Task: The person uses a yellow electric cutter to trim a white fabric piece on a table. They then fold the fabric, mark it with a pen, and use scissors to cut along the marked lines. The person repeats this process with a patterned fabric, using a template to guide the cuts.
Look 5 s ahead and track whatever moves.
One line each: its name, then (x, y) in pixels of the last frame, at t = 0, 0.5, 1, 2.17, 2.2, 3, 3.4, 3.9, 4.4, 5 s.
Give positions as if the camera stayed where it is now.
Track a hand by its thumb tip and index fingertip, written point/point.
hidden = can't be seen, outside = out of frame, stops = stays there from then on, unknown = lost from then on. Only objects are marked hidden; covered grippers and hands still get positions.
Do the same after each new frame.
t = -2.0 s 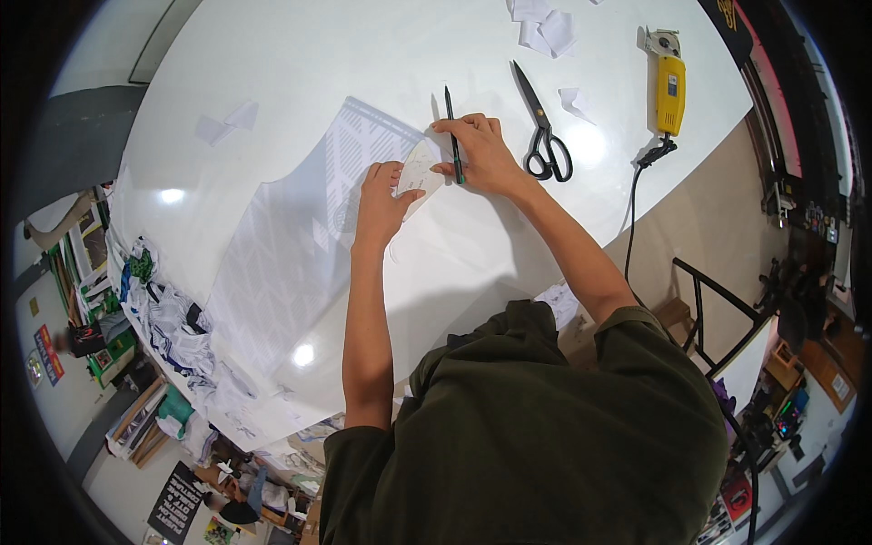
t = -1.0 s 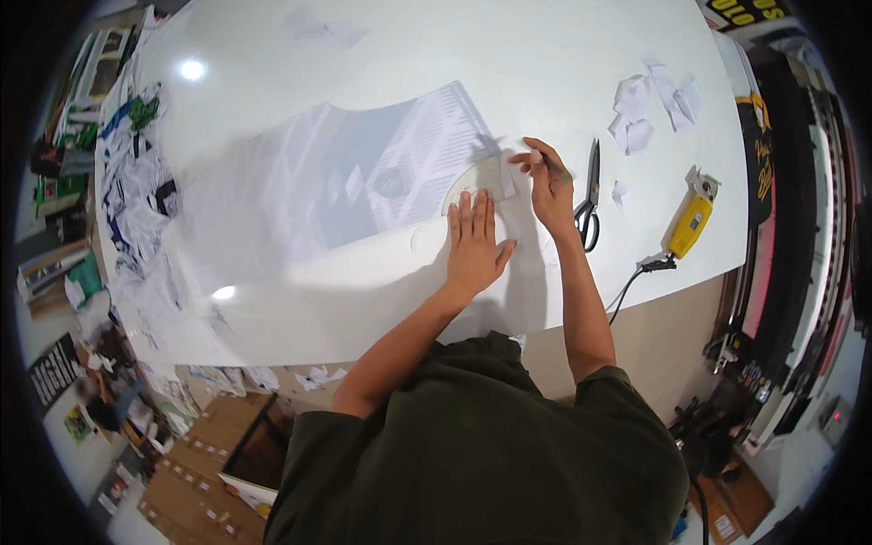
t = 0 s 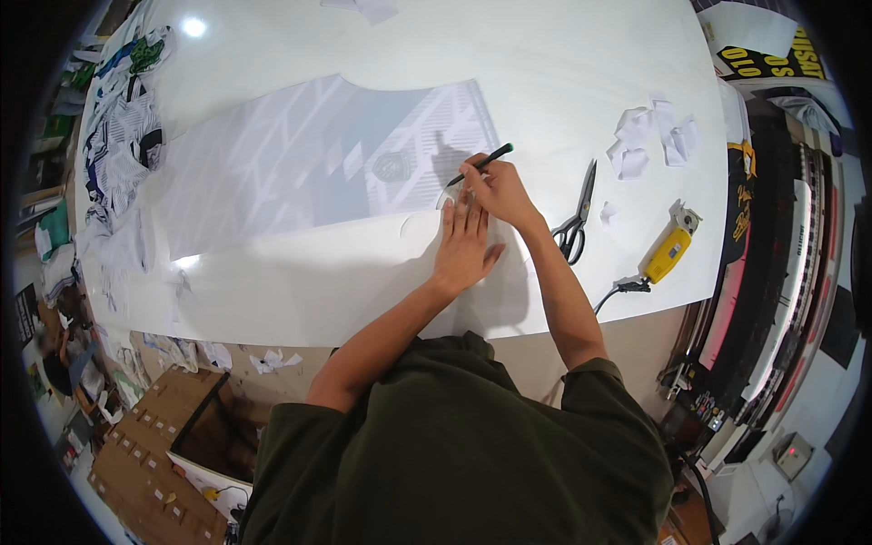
cream curved neckline template: (458, 195) (468, 182) (483, 245) (494, 269) stops
dark green pen: (480, 165) (589, 163) (576, 167) stops
black tailor scissors: (578, 219) (578, 219) (575, 212) (426, 254) (425, 254) (421, 255) (419, 243) (417, 236) (417, 229) (414, 213)
left hand: (501, 245)/(480, 206) (501, 244)/(480, 201) (490, 300)/(488, 259) (312, 219)/(289, 151) (312, 220)/(289, 151) unknown
right hand: (464, 169)/(464, 173) (578, 154)/(571, 166) (555, 233)/(570, 235) (420, 258)/(423, 281) (420, 257)/(423, 280) (409, 258)/(413, 276) (413, 244)/(412, 264) (411, 235)/(409, 256) (408, 223)/(408, 245) (411, 204)/(404, 227)

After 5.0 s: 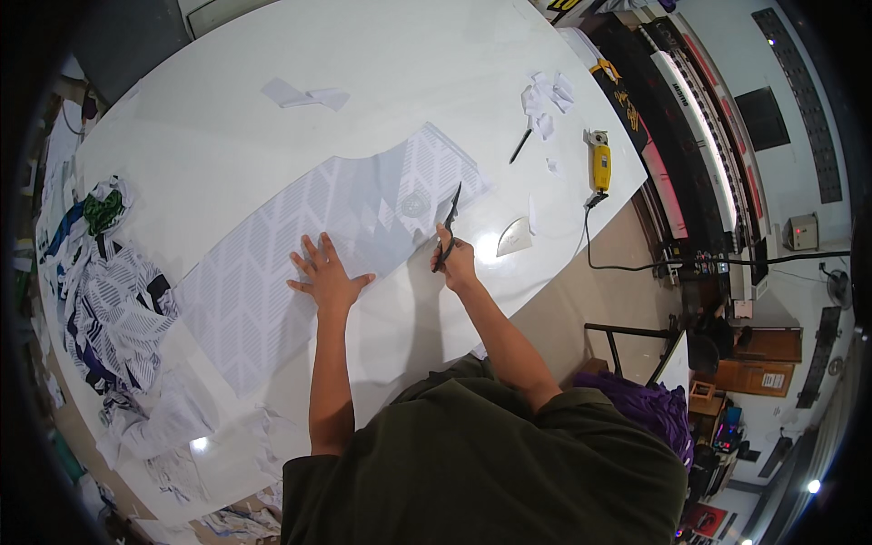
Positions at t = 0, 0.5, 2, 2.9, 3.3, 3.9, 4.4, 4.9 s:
black tailor scissors: (448, 228) (447, 218) (444, 200) (455, 191) (474, 226) (475, 265) (499, 281) (499, 281)
pale patterned jersey panel: hidden hidden hidden hidden (324, 242) (335, 219) (463, 94) (462, 68)
white and grey patterned fabric piece: hidden hidden hidden hidden hidden hidden (128, 370) (124, 347)
small white neckline offcut: hidden hidden hidden (475, 190) (475, 200) (495, 212) stops
right hand: (440, 224)/(442, 245) (440, 211)/(438, 234) (443, 191)/(434, 214) (450, 181)/(444, 201) (470, 221)/(467, 244) (480, 290)/(495, 268) (472, 94)/(475, 67) (450, 205)/(458, 190)

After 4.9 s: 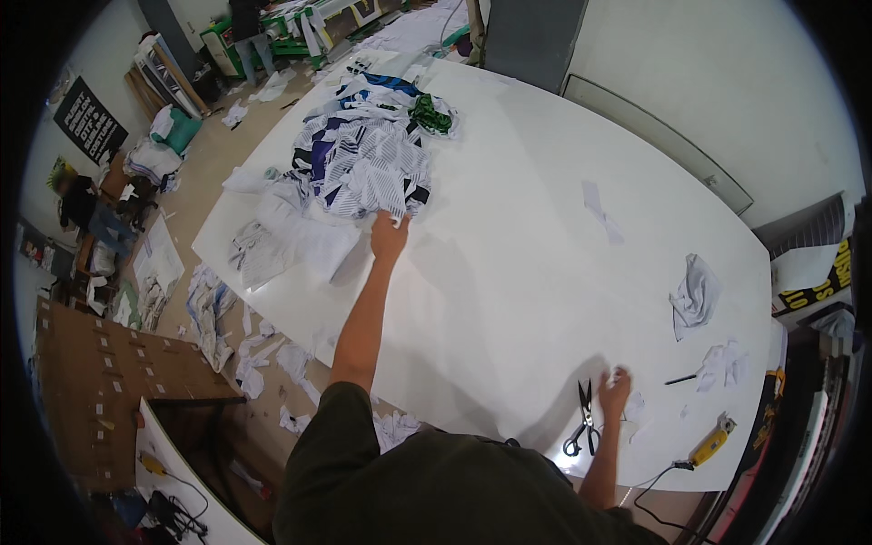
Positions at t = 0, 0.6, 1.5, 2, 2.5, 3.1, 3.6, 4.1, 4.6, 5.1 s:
white and grey patterned fabric piece: (377, 181) (332, 130) (558, 142) (623, 157) (617, 178) stops
patterned jersey panel with purple band: hidden (325, 186) (325, 186) (356, 161) (356, 104) (491, 105) (633, 236) (479, 265) (491, 279) (496, 314)
left hand: (407, 217)/(392, 216) (347, 64)/(345, 79) (430, 105)/(416, 115) (378, 180)/(372, 175) (340, 41)/(342, 53) (377, 30)/(375, 16) (386, 67)/(412, 54) (376, 216)/(382, 200) (427, 355)/(416, 330) (377, 371)/(374, 366)
right hand: (607, 370)/(620, 367) (564, 300)/(574, 292) (638, 59)/(632, 67) (624, 107)/(630, 115) (452, 103)/(462, 90) outside (694, 335)/(706, 264) (490, 310)/(489, 303) (580, 350)/(587, 339) (584, 403)/(588, 397)

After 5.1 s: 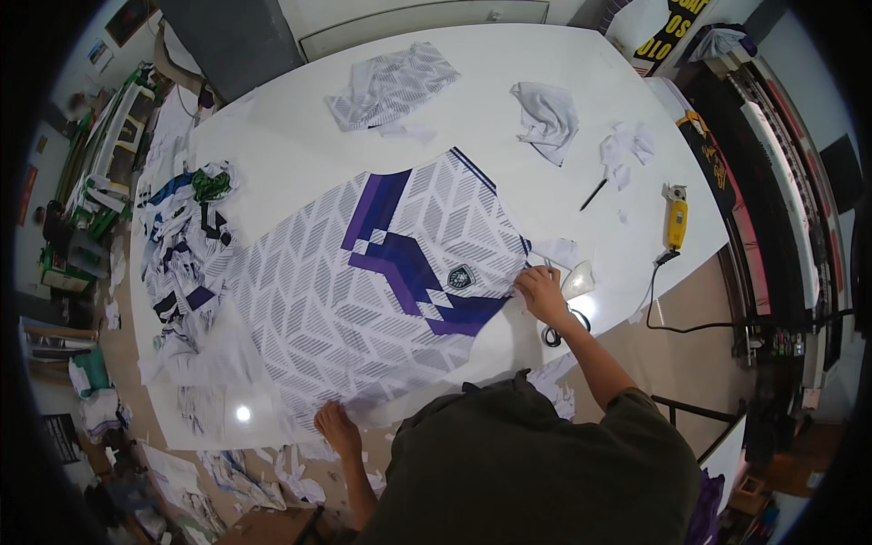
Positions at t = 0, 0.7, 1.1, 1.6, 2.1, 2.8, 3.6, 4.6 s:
patterned jersey panel with purple band: (381, 286) (394, 285) (394, 290) (369, 268) (381, 261) (385, 266) (391, 285) (397, 284)
left hand: (342, 410)/(337, 408) (330, 418)/(324, 403) (290, 428)/(286, 418) (240, 288)/(238, 298) (239, 293)/(234, 296) (224, 309)/(215, 310) (314, 378)/(312, 370) (291, 382)/(292, 406)
right hand: (521, 289)/(519, 282) (534, 309)/(533, 301) (541, 286)/(539, 283) (473, 172)/(482, 177) (477, 168)/(481, 170) (481, 160)/(486, 161) (541, 238)/(537, 232) (536, 233)/(549, 236)

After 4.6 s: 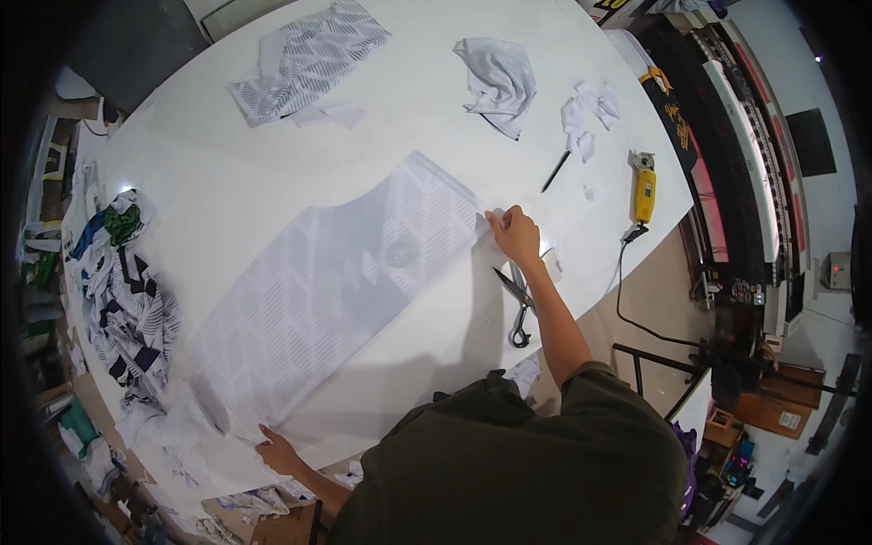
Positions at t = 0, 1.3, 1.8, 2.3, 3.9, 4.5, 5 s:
patterned jersey panel with purple band: (341, 293) (345, 288) (340, 288) (338, 285) (334, 278) (328, 272) (336, 261)
left hand: (259, 422)/(268, 442) (244, 427)/(245, 438) (203, 361)/(197, 370) (192, 358)/(186, 368) (185, 347)/(181, 355) (205, 351)/(191, 354) (232, 347)/(213, 349)
right hand: (491, 220)/(506, 220) (489, 202)/(496, 192) (436, 172)/(443, 165) (435, 161)/(445, 156) (435, 154)/(442, 145) (464, 187)/(468, 178) (521, 214)/(529, 210)

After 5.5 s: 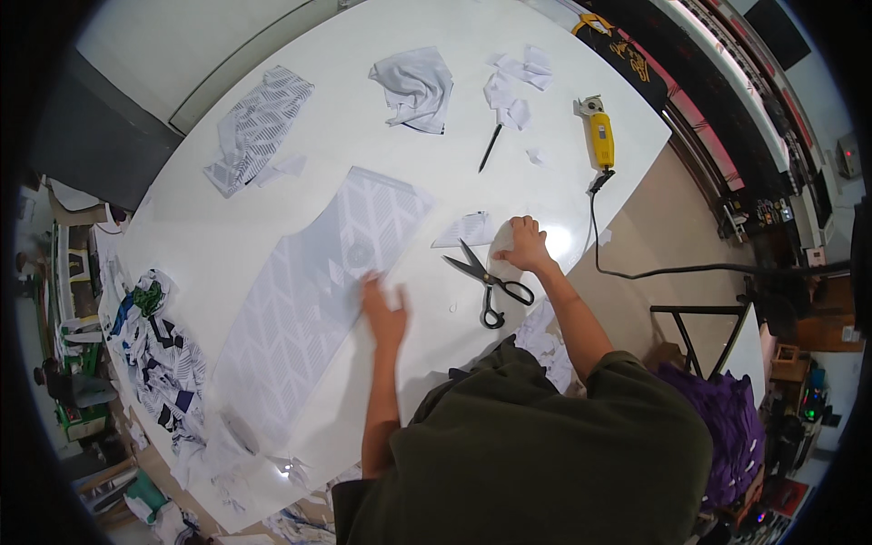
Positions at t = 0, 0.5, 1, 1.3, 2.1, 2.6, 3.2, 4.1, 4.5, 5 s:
cream curved neckline template: (504, 243) (495, 178) (474, 193) (417, 197) (414, 205) (416, 197) (418, 191) (417, 197) stops
dark green pen: (489, 147) (489, 147) (489, 147) (489, 147) (467, 145) (430, 174) stops
left hand: (395, 292)/(374, 279) (496, 230)/(471, 194) (479, 225)/(451, 206) (430, 226)/(398, 207) (415, 237)/(394, 208) (414, 237)/(393, 207) unknown
right hand: (496, 257)/(511, 222) (482, 196)/(489, 175) (481, 219)/(477, 221) (490, 173)/(497, 177) (462, 143)/(459, 142) (429, 201)/(421, 170) (428, 209)/(420, 171) stops

